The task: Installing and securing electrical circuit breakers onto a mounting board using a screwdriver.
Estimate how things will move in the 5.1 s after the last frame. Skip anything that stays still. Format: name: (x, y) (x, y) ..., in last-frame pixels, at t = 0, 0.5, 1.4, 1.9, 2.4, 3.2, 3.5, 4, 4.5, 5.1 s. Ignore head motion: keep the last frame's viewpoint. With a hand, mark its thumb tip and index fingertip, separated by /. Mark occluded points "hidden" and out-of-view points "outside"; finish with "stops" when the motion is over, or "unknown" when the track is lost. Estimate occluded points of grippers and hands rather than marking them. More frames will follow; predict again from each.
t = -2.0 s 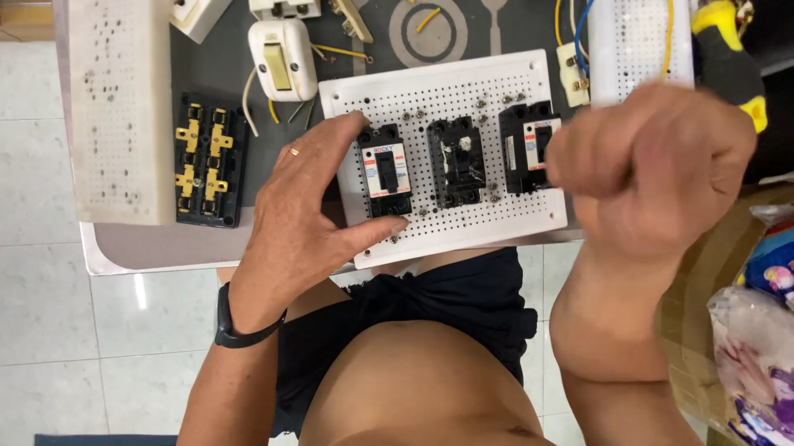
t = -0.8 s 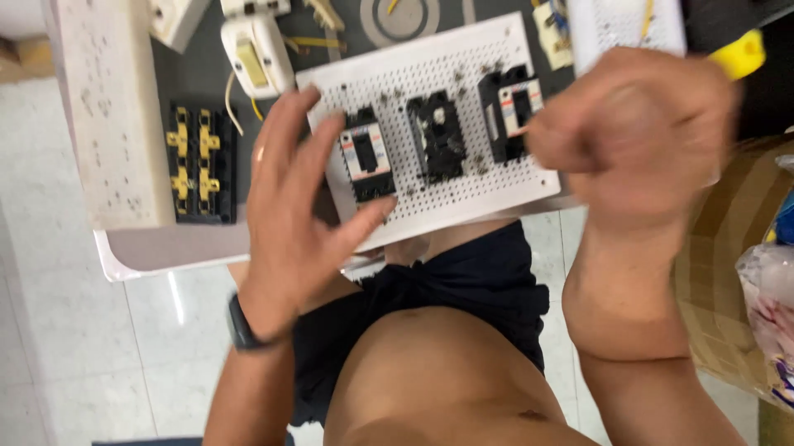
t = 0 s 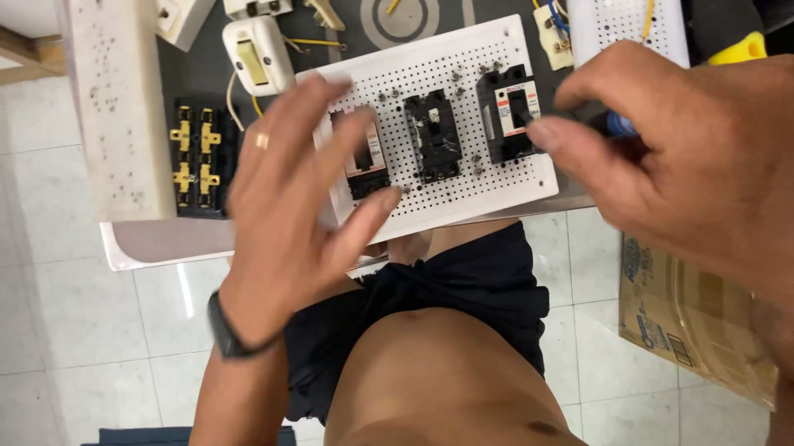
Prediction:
black precision screwdriver with blue cap: (598, 124) (581, 129) (588, 133) (589, 131) (612, 122) (583, 139) (587, 135) (583, 134) (607, 128) (606, 147)
left hand: (393, 199)/(374, 127) (397, 193)/(350, 111) (389, 194)/(350, 112) (392, 195)/(353, 114) (393, 193)/(357, 117) (391, 199)/(361, 125) (390, 198)/(362, 127) (388, 196)/(360, 129) (388, 199)/(362, 132) (391, 199)/(365, 133)
right hand: (550, 109)/(564, 106) (562, 114)/(525, 80) (547, 128)/(558, 84) (569, 139)/(552, 70) (571, 114)/(565, 69) (550, 163)/(545, 85) (551, 162)/(535, 80) (550, 163)/(538, 74) (626, 139)/(591, 61) (625, 167)/(595, 104)

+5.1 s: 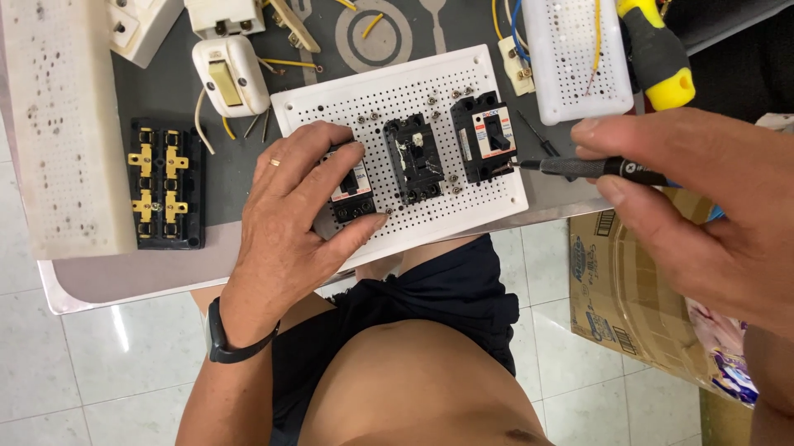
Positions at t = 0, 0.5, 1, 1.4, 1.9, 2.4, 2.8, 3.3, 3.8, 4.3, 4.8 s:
black precision screwdriver with blue cap: (593, 167) (579, 186) (576, 215) (574, 250) (646, 108) (586, 69) (576, 74) (564, 50) (547, 16) (549, 43) (550, 64)
right hand: (610, 184)/(582, 129) (580, 194)/(553, 148) (588, 225)/(599, 210) (573, 261)/(587, 252) (669, 112)/(679, 88) (584, 85)/(608, 3) (579, 76)/(584, 45) (536, 65)/(504, 55) outside outside (562, 4)/outside

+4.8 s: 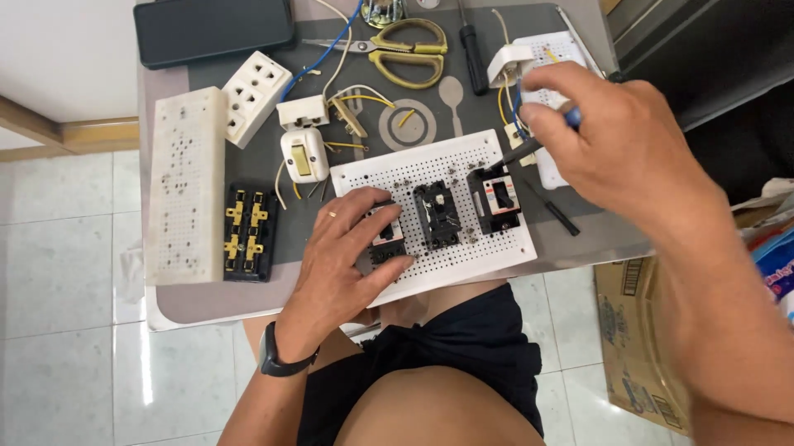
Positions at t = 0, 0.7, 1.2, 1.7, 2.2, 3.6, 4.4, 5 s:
black precision screwdriver with blue cap: (531, 145) (506, 144) (516, 145) (522, 142) (529, 139) (518, 149) (534, 153) (612, 175)
left hand: (410, 258)/(397, 211) (412, 256)/(397, 211) (412, 257)/(399, 210) (411, 257)/(397, 210) (413, 255)/(400, 207) (410, 258)/(397, 210) (503, 261)/(482, 163) (500, 237)/(514, 137)
right hand: (534, 108)/(533, 85) (506, 115)/(504, 96) (522, 129)/(505, 103) (507, 131)/(501, 104) (521, 143)/(494, 79) (523, 136)/(487, 104) (524, 145)/(507, 97) (611, 169)/(618, 134)

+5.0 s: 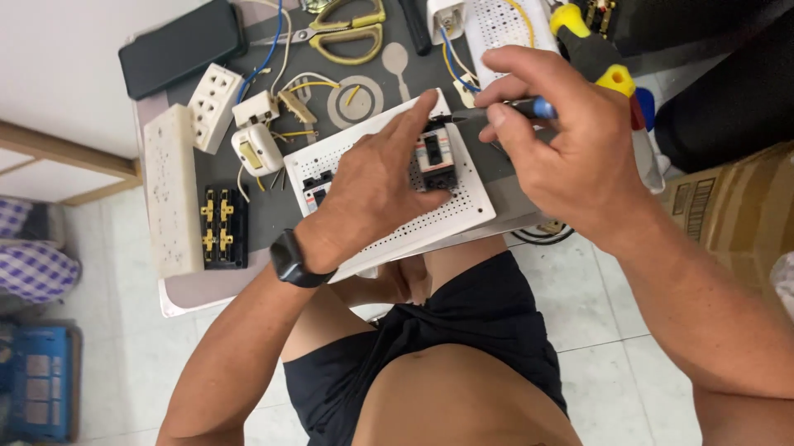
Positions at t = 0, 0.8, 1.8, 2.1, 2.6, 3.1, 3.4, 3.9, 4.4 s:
black precision screwdriver with blue cap: (499, 111) (543, 193) (548, 185) (494, 193) (421, 208) (353, 219) (315, 210) (327, 192) (319, 217)
black circuit breaker with white and orange label: (435, 155) outside hidden hidden hidden hidden hidden hidden hidden
left hand: (447, 200)/(432, 92) (407, 17)/outside unknown
right hand: (498, 106)/(490, 65) (567, 188)/(568, 170) (566, 187)/(591, 146) (519, 152)/(527, 121) (418, 176)/(420, 165) (343, 207)/(327, 206) (307, 194)/(307, 196) (308, 147)/(319, 134) (306, 165)/(310, 152)

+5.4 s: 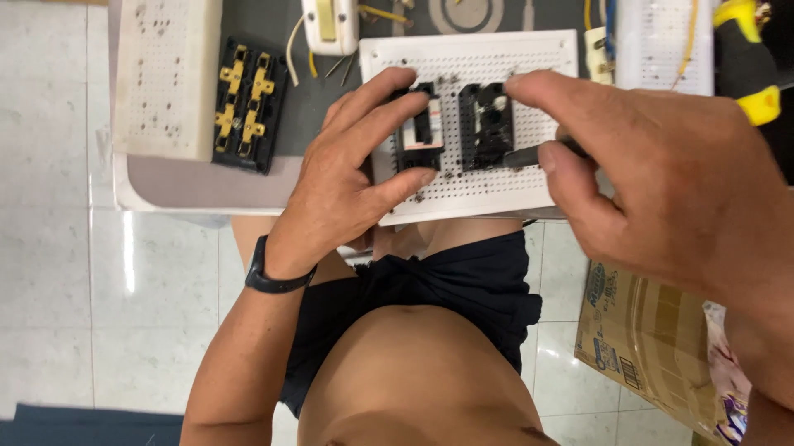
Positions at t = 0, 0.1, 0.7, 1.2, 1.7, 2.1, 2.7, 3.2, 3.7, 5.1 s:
black precision screwdriver with blue cap: (546, 152) (573, 147) (556, 155) (522, 159) (560, 157) (524, 165) (522, 167) (544, 156) (545, 148) (582, 55)
right hand: (554, 142)/(521, 94) (541, 144)/(532, 106) (530, 149)/(521, 119) (543, 136)/(511, 122) (519, 153)/(520, 116) (541, 137)/(512, 120) (547, 155)/(495, 131) (523, 172)/(500, 114) (560, 173)/(527, 119) (588, 53)/(580, 33)

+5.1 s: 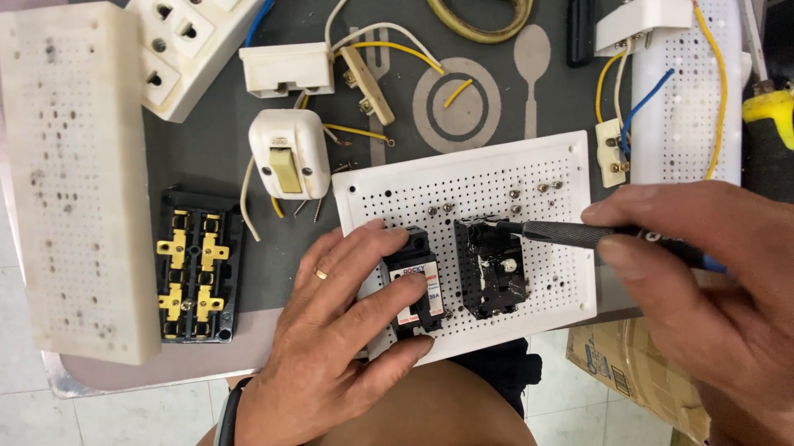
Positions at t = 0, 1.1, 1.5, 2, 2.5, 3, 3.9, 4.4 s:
black precision screwdriver with blue cap: (608, 238) (569, 240) (551, 242) (553, 258) (556, 274) (559, 291) (547, 303) (549, 274)
left hand: (425, 342)/(422, 282) (428, 350)/(420, 291) (428, 362)/(424, 296) (429, 361)/(426, 297) (427, 356)/(427, 297) stops
right hand: (617, 241)/(605, 204) (558, 185)/(583, 157) (548, 183)/(572, 182) (530, 210)/(561, 208) (574, 231)/(562, 207) (568, 257)/(528, 207) (565, 244)/(531, 239) (556, 232)/(544, 212)

